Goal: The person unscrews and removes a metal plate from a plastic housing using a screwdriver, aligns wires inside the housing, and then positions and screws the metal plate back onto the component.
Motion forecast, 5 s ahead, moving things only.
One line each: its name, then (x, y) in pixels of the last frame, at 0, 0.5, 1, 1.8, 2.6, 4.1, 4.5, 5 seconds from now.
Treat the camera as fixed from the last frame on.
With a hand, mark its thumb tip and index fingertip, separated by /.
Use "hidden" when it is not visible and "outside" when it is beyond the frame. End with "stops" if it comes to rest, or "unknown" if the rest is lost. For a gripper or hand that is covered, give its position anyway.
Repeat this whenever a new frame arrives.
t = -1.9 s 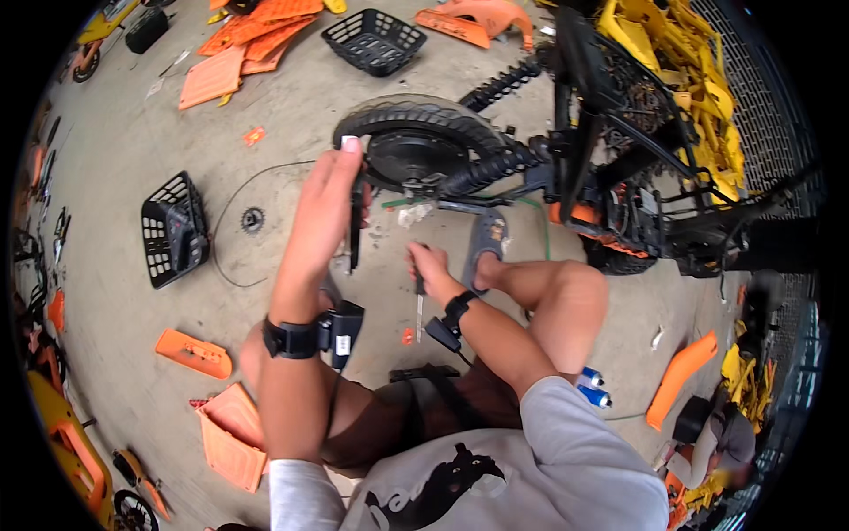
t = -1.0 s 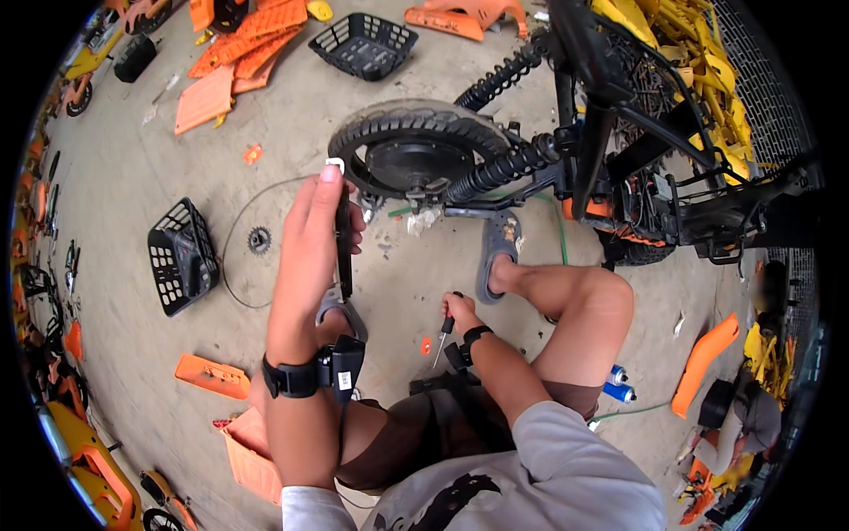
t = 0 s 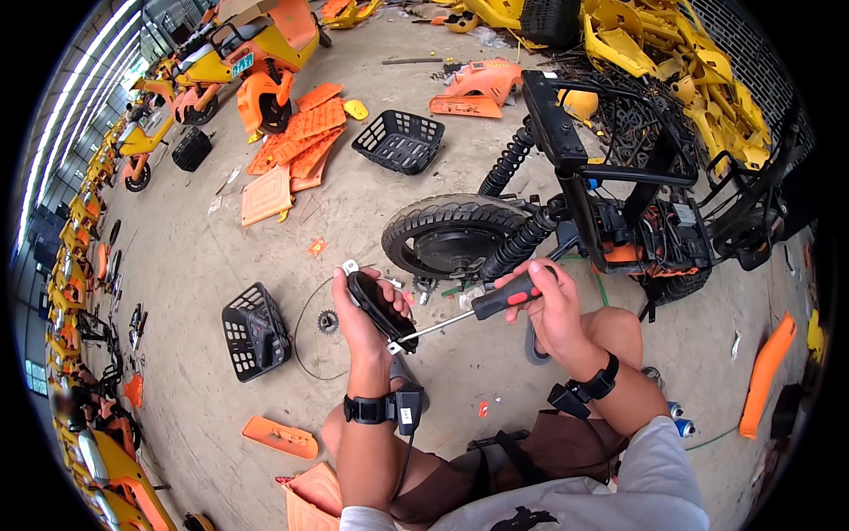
right hand: (537, 263)/(517, 273) (531, 263)/(511, 274) (516, 277)/(503, 280) (505, 290)/(502, 280) (512, 279)/(504, 252) (516, 283)/(500, 255) (515, 273)/(505, 257) (519, 268)/(510, 258)

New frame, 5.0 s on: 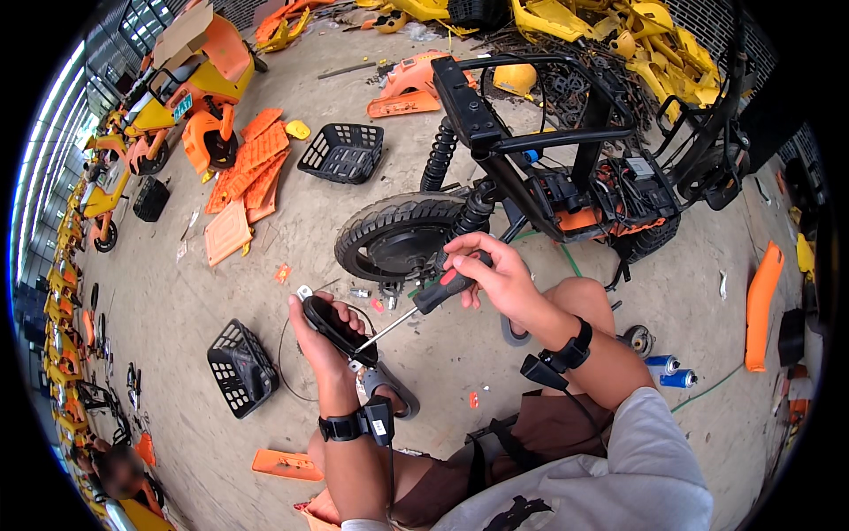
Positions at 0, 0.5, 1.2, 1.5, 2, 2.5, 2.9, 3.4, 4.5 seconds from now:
black oval plastic housing with metal plate: (340, 331) (364, 329) (388, 322) (389, 324) (386, 327) (375, 324) (370, 324) (379, 322) (393, 324)
screwdriver with black and red handle: (424, 301) (456, 296) (423, 353) (420, 353) (416, 357) (408, 353) (402, 355) (407, 355) (418, 360)
left hand: (290, 297)/(330, 300) (319, 290)/(359, 297) (358, 280)/(387, 294) (359, 278)/(388, 295) (360, 282)/(386, 297) (351, 281)/(375, 299) (345, 282)/(369, 299) (357, 283)/(379, 305) (371, 277)/(394, 303)
right hand: (458, 259)/(449, 250) (440, 302)/(443, 294) (414, 359)/(414, 349) (414, 360)/(413, 351) (409, 365)/(410, 354) (402, 364)/(404, 351) (400, 363)/(399, 354) (398, 364)/(399, 356) (407, 357)/(403, 353)

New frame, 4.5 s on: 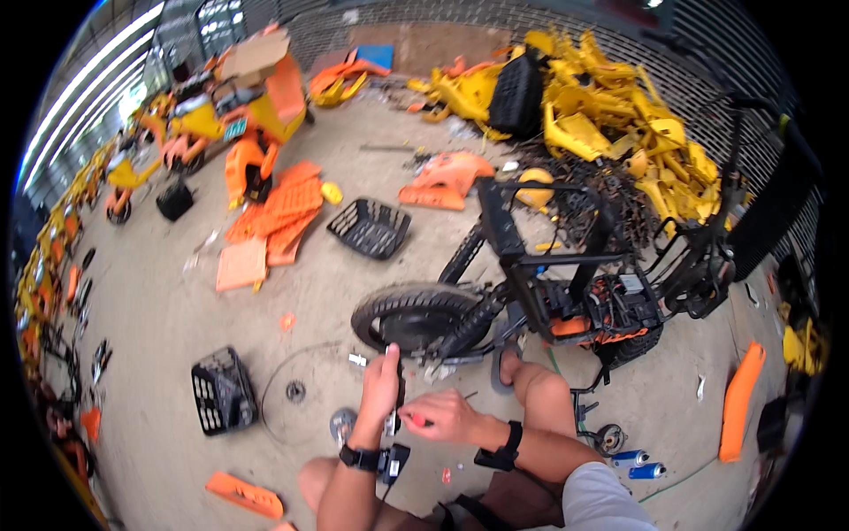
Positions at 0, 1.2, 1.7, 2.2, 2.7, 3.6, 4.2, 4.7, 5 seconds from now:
black oval plastic housing with metal plate: (399, 388) (389, 391) (383, 390) (382, 391) (374, 389) (367, 389) (389, 373) (381, 366) (373, 372)
screwdriver with black and red handle: (419, 419) (422, 418) (417, 417) (414, 419) (431, 392) (451, 457) (452, 396) (575, 340) (489, 227)
left hand: (390, 344)/(402, 371) (379, 345)/(392, 368) (374, 345)/(386, 367) (373, 345)/(386, 367) (363, 339)/(382, 362) (347, 345)/(373, 360) (349, 329)/(394, 339) (347, 315)/(393, 338) (347, 320)/(388, 343)
right hand: (410, 416)/(408, 411) (408, 417)/(411, 409) (402, 419)/(403, 411) (399, 417)/(403, 413) (420, 398)/(420, 392) (446, 440)/(447, 444) (437, 366)/(436, 366) (547, 298)/(552, 308) (545, 192)/(533, 194)

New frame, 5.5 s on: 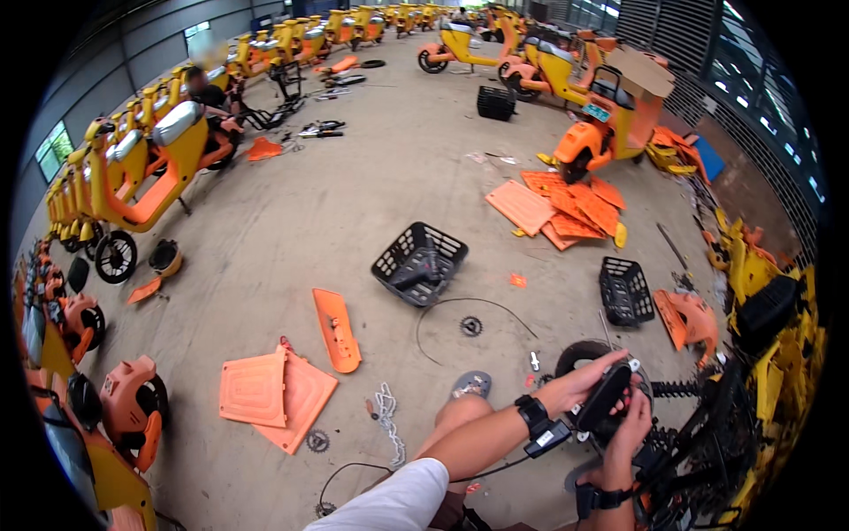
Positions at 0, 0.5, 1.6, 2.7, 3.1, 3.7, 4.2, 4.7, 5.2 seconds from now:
black oval plastic housing with metal plate: (604, 394) (592, 396) (591, 416) (590, 408) (597, 401) (591, 403) (586, 402) (586, 395) (596, 366)
screwdriver with black and red handle: (642, 385) (596, 371) (600, 388) (601, 387) (614, 383) (611, 398) (605, 393) (606, 387) (646, 390)
left hand: (624, 347)/(636, 380) (609, 351)/(616, 382) (622, 374)/(616, 405) (621, 365)/(618, 397) (617, 358)/(618, 392) (611, 356)/(616, 390) (608, 354)/(614, 390) (602, 346)/(616, 383) (586, 314)/(616, 336)

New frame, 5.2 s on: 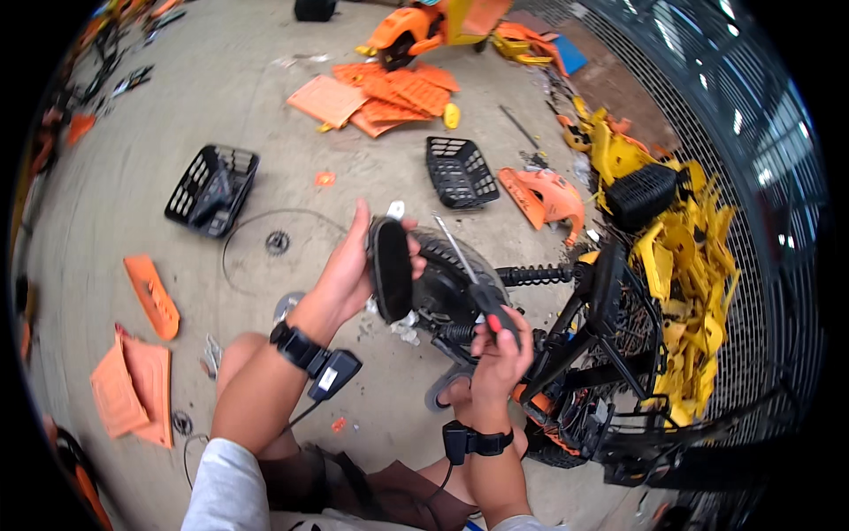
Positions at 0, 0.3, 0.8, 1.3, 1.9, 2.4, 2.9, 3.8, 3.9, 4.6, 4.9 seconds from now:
black oval plastic housing with metal plate: (390, 269) (370, 260) (364, 262) (364, 262) (369, 262) (361, 260) (357, 263) (359, 271) stops
screwdriver with black and red handle: (480, 292) (481, 339) (456, 344) (455, 345) (450, 338) (441, 326) (438, 329) stops
left hand: (356, 201)/(413, 225) (335, 194)/(386, 220) (337, 201)/(377, 228) (337, 200)/(376, 228) (347, 196)/(385, 227) (341, 195)/(376, 225) (339, 199)/(372, 230) (341, 206)/(374, 238) stops
right hand: (507, 329)/(505, 308) (543, 357)/(517, 342) (516, 352)/(497, 345) (514, 352)/(493, 345) (514, 339)/(490, 337) (493, 327)/(490, 316) (482, 329)/(488, 317) (487, 337)/(504, 297) stops

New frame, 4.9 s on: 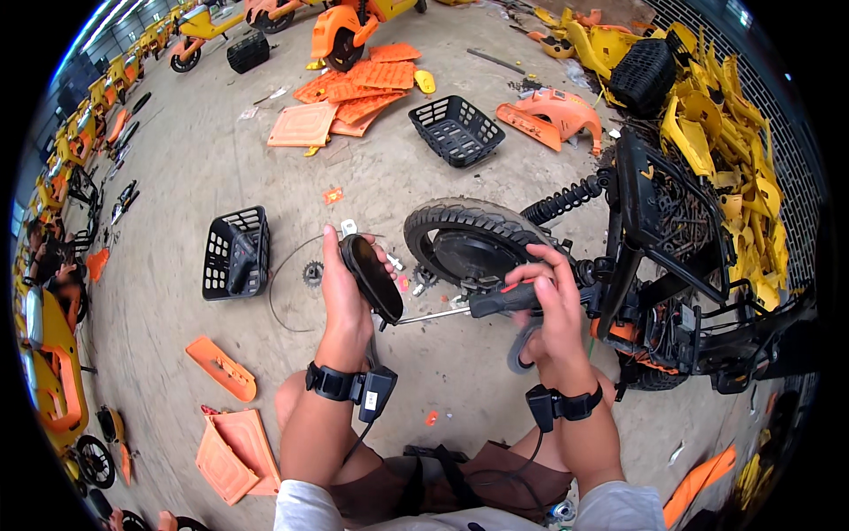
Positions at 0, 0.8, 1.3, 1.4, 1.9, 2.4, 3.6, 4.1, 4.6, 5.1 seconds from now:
black oval plastic housing with metal plate: (371, 279) (371, 279) (370, 278) (372, 279) (371, 279) (388, 284) (382, 285) (363, 284) (381, 281) (378, 265)
screwdriver with black and red handle: (478, 307) (477, 306) (477, 306) (477, 308) (503, 310) (446, 340) hidden hidden (481, 313) (466, 303)
left hand: (326, 227)/(373, 242) (325, 230)/(371, 242) (324, 231)/(371, 244) (325, 231)/(371, 245) (322, 232)/(369, 242) (328, 238)/(382, 243) (337, 226)/(383, 242) (305, 225)/(357, 244) (343, 221)/(380, 225) (330, 219)/(374, 221)
right hand: (526, 288)/(532, 249) (523, 289)/(532, 245) (524, 290)/(535, 241) (519, 284)/(533, 244) (546, 271)/(547, 257) (421, 341)/(433, 329) (459, 363)/(463, 365) (455, 373)/(456, 375) (492, 293)/(490, 300) (490, 330)/(480, 299)

